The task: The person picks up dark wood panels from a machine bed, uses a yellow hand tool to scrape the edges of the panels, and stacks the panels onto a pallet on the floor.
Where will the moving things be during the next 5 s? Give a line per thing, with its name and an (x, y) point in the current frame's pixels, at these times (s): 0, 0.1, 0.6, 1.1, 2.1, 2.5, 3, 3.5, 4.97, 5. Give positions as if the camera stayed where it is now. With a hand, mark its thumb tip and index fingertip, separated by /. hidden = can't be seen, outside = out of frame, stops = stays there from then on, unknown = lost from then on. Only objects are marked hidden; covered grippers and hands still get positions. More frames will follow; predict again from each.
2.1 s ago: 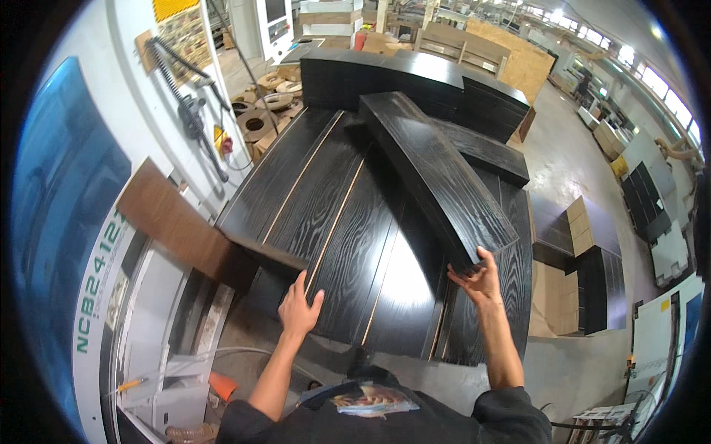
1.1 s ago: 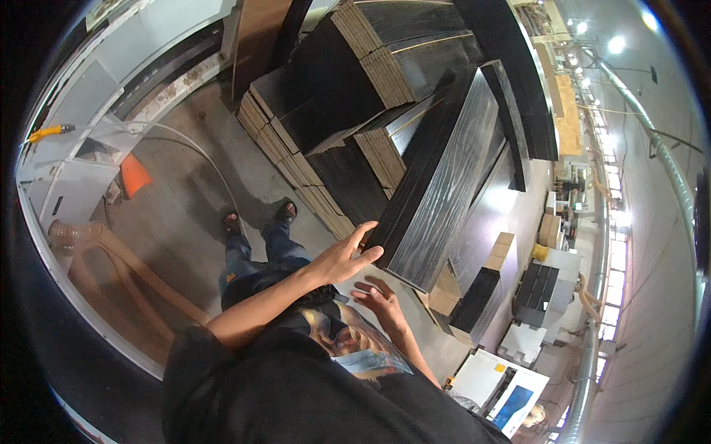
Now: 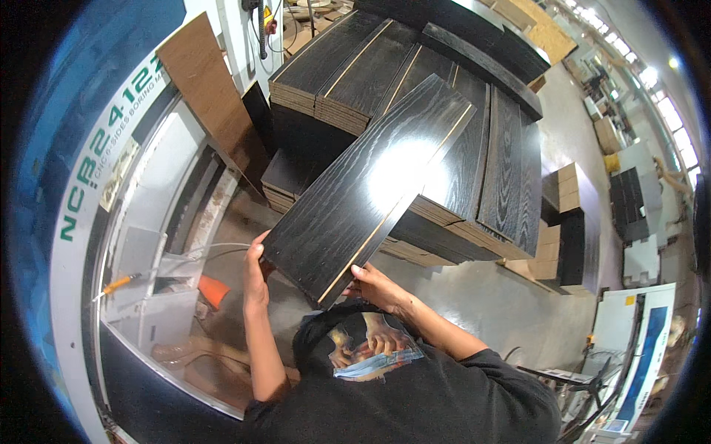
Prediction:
bundle of dark wood panels: (372, 194) (364, 197) (367, 194) (307, 254) (191, 400) (163, 404) (162, 400) (158, 408) stops
yellow air blow gun: (117, 285) (117, 285) (117, 285) (117, 285) (117, 285) (117, 285) (117, 285) (117, 281) (171, 353) (177, 354)
dark grooved wood panel: (372, 192) (364, 194) (366, 192) (302, 256) (188, 401) (161, 406) (161, 402) (157, 410) stops
left hand: (259, 246)/(271, 233) (244, 245)/(259, 237) (257, 269)/(273, 266) (221, 347)/(231, 335) outside/(306, 439) outside outside outside outside outside
right hand: (357, 266)/(345, 261) (359, 256)/(345, 254) (419, 200)/(410, 208) (384, 202)/(368, 209) (157, 353)/(166, 357) (130, 370)/(160, 361) (130, 373)/(157, 364) (117, 290)/(110, 273) (177, 363)/(179, 359) (184, 364)/(185, 361)

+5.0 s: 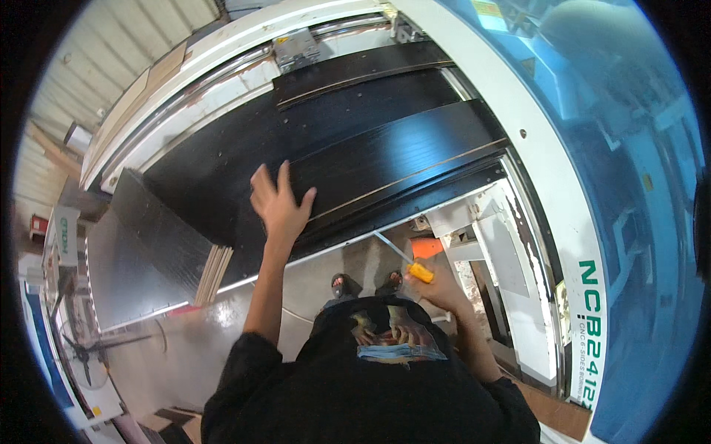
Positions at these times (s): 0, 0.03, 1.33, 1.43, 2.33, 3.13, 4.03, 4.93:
bundle of dark wood panels: (394, 175) (394, 175) (374, 178) (372, 177) (366, 178) (368, 178) (378, 172) (398, 168)
yellow air blow gun: (420, 272) (414, 277) (346, 259) (349, 258) hidden (405, 279) (409, 267) (465, 261)
dark grooved wood panel: (394, 163) (394, 163) (370, 172) (370, 170) (367, 169) (366, 171) (374, 168) (404, 173)
left hand: (311, 190)/(287, 163) (318, 183)/(296, 154) (382, 148)/(363, 136) (384, 147)/(365, 135) (390, 145)/(372, 135) (377, 145)/(364, 137) (368, 155)/(354, 140) (362, 160)/(350, 142)
right hand: (408, 278)/(409, 273) (401, 283)/(403, 277) (337, 266)/(339, 258) (336, 264)/(338, 254) (335, 310)/(342, 296) (387, 278)/(393, 279) (395, 288)/(396, 280) (453, 262)/(453, 269)

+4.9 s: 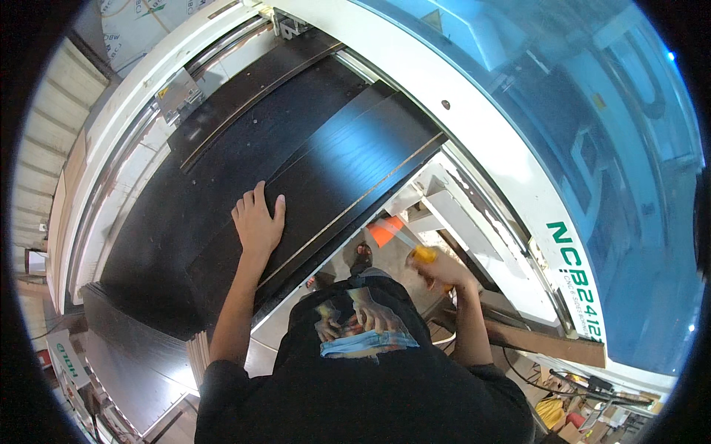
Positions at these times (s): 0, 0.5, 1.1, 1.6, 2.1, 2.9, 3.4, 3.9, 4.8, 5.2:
yellow air blow gun: (423, 255) (448, 223) (387, 177) (444, 218) (434, 211) (386, 183) (446, 207) (444, 183) (215, 208) (375, 87)
dark grooved wood panel: (324, 200) (320, 196) (307, 180) (310, 183) (313, 182) (316, 180) (310, 180) (314, 193) (314, 204) (314, 204)
left hand: (279, 198)/(261, 182) (279, 193)/(263, 183) (324, 143)/(306, 135) (323, 145)/(304, 136) (325, 143)/(310, 134) (320, 147)/(308, 133) (323, 148)/(308, 143) (327, 147)/(310, 140) (243, 291)/(210, 285) (236, 294)/(208, 287)
right hand: (411, 263)/(414, 267) (434, 220)/(431, 224) (374, 175)/(383, 180) (430, 217)/(432, 227) (423, 202)/(417, 205) (374, 178)/(377, 176) (434, 203)/(429, 210) (428, 191)/(442, 198) (229, 229)/(242, 218) (383, 108)/(400, 103)

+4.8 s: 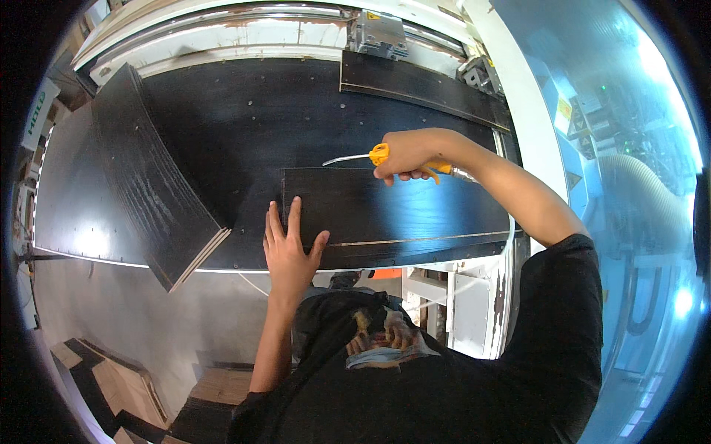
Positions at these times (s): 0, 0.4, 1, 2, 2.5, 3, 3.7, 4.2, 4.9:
yellow air blow gun: (383, 154) (520, 187) (483, 308) (500, 195) (526, 218) (500, 300) hidden hidden hidden
dark grooved wood panel: (428, 87) (428, 87) (428, 87) (428, 94) (420, 103) (368, 109) (363, 100) (345, 113) (201, 147)
left hand: (325, 234)/(297, 201) (315, 231)/(281, 198) (313, 229)/(286, 186) (407, 117)/(410, 91) (381, 134)/(382, 101) (301, 122)/(297, 94) (259, 121)/(240, 97) (212, 113)/(191, 99) (154, 167)/(125, 158)
right hand: (380, 181)/(396, 184) (517, 206)/(527, 212) (460, 313)/(457, 321) (457, 203)/(461, 210) (496, 223)/(498, 228) (486, 298)/(491, 302) (450, 132)/(464, 130) (468, 141)/(472, 145) (313, 196)/(307, 193)

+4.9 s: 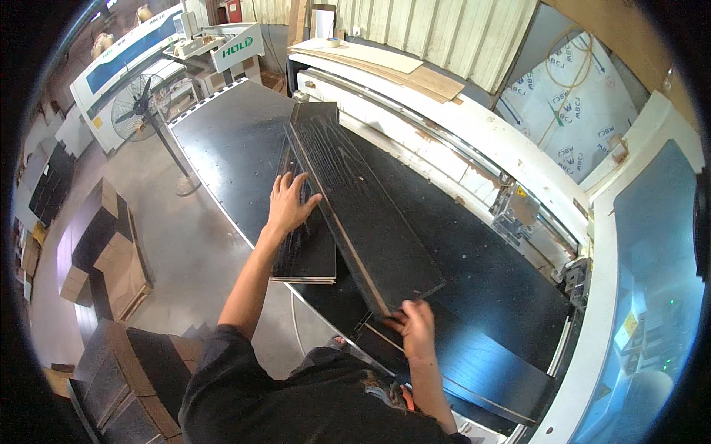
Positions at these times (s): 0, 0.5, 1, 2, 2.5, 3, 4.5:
dark grooved wood panel: (361, 216) (306, 190) (310, 182) stops
dark grooved wood panel: (467, 359) (467, 359) (467, 359) (490, 322) (504, 291) (528, 278) (529, 267)
left hand: (319, 198)/(304, 173) (304, 212)/(278, 189) (303, 208)/(278, 186) (430, 278)/(433, 253) (436, 277)/(450, 251) (472, 261)/(478, 245) (490, 266)/(494, 244)
right hand: (407, 303)/(403, 298) (372, 327)/(366, 317) (404, 334)/(401, 324) (479, 347)/(492, 332) (492, 315)/(508, 301) (521, 298)/(533, 288) unknown

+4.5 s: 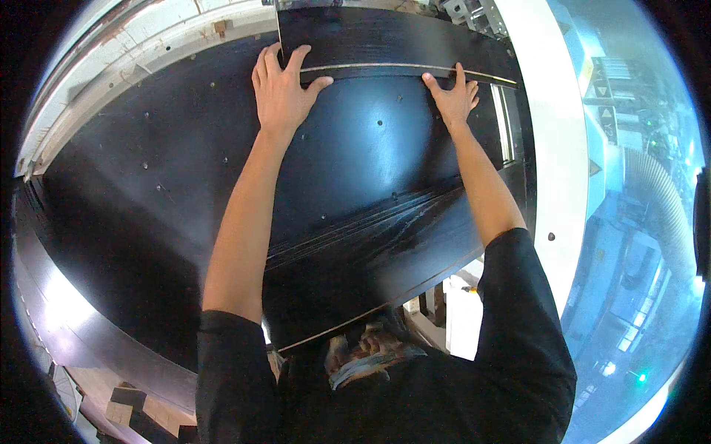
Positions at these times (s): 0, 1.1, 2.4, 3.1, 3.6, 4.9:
dark grooved wood panel: (89, 316) (89, 316) (89, 316) (102, 320) (87, 295) (104, 244)
dark grooved wood panel: (400, 47) (402, 47) (463, 55) stops
stack of drilled dark wood panels: (91, 316) (91, 316) (91, 316) (111, 323) (94, 300) (106, 249)
left hand: (327, 77)/(306, 46) (326, 83)/(295, 56) unknown

